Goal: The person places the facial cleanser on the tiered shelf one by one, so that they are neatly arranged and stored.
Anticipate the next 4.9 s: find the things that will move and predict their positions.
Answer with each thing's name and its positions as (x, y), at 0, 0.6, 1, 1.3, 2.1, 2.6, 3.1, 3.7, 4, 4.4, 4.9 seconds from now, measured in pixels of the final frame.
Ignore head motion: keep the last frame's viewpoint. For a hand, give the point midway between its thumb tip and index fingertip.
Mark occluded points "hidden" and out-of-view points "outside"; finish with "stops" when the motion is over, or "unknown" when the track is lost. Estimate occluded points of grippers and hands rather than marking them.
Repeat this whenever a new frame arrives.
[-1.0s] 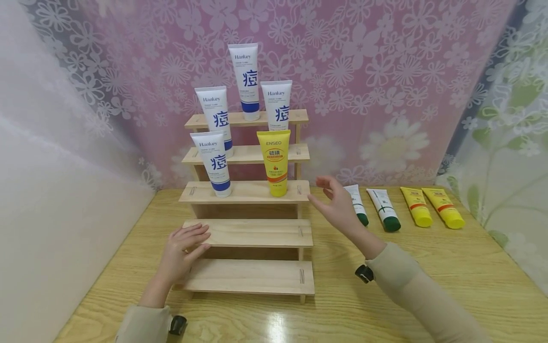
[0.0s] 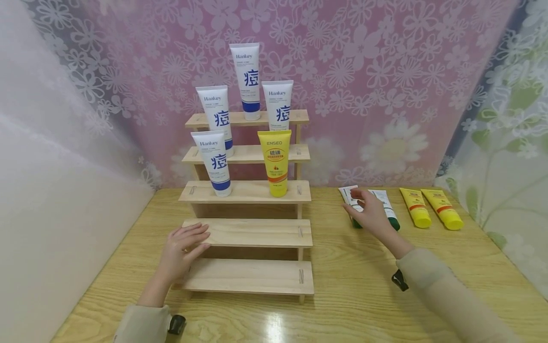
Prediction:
white tube with green cap: (351, 204) (351, 204) (356, 206) (355, 205) (352, 203) (352, 205) (357, 203) (361, 200) (361, 199) (361, 196) (355, 199)
right hand: (351, 198) (358, 201) (361, 201) (360, 203) (358, 202) (358, 206) (362, 207) (362, 206) (359, 206) (359, 203) (350, 211)

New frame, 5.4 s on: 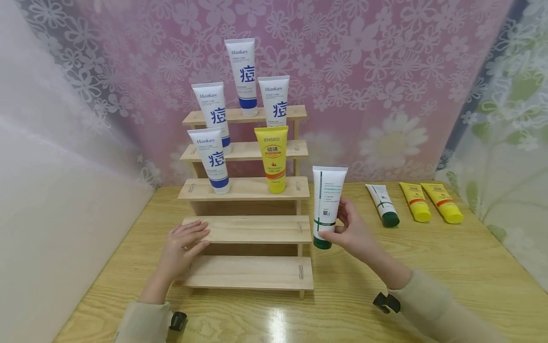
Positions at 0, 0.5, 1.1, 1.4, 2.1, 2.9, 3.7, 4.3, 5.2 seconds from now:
white tube with green cap: (326, 207) (301, 205) (254, 203) (236, 205) (212, 205) (205, 204) stops
right hand: (331, 215) (305, 214) (260, 211) (243, 211) (221, 211) (215, 210) (237, 217) (282, 220) (345, 212)

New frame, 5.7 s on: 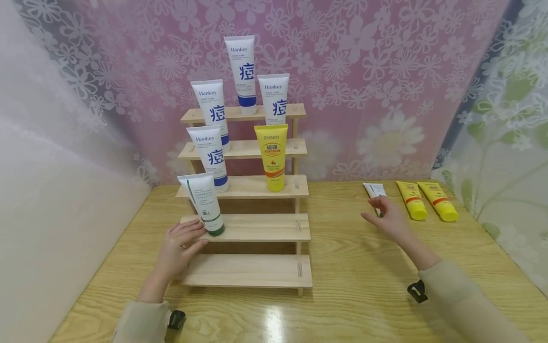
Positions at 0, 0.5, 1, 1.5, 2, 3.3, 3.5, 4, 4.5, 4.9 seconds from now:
white tube with green cap: (376, 192) (376, 192) (376, 192) (378, 202) (379, 202) (379, 195) (380, 194) (376, 193) (373, 198) (361, 205)
right hand: (370, 207) (387, 202) (390, 201) (388, 203) (386, 205) (382, 203) (382, 202) (378, 203) (372, 208) (361, 215)

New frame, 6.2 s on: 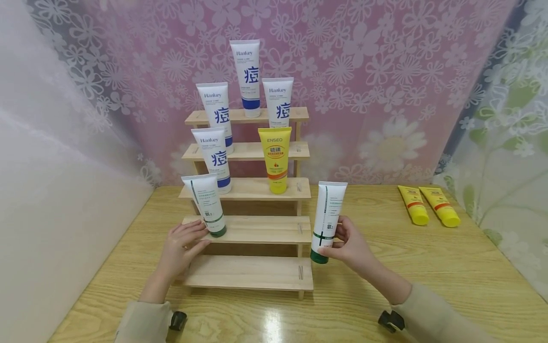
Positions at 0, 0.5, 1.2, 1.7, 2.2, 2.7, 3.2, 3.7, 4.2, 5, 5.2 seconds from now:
white tube with green cap: (326, 221) (312, 216) (282, 206) (277, 203) stops
right hand: (328, 233) (313, 228) (287, 219) (282, 214) (280, 212) (280, 214) (287, 214) (311, 213) (335, 212) (374, 208) (383, 208)

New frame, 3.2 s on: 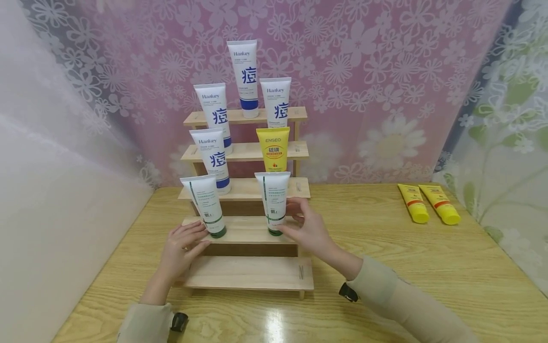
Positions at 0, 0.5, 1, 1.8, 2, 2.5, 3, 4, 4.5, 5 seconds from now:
right hand: (287, 214) (310, 212) (334, 211) (374, 207) (383, 207) (405, 207) (425, 207) (423, 206) unknown

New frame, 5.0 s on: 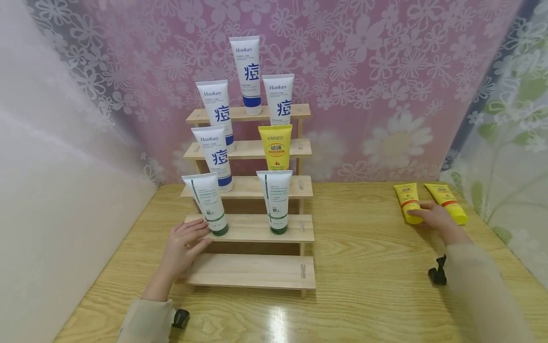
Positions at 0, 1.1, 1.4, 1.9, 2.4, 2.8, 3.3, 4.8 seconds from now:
yellow tube with red stripe: hidden (385, 204) (379, 209) (367, 213) (350, 220) (334, 233) (293, 244) (219, 248)

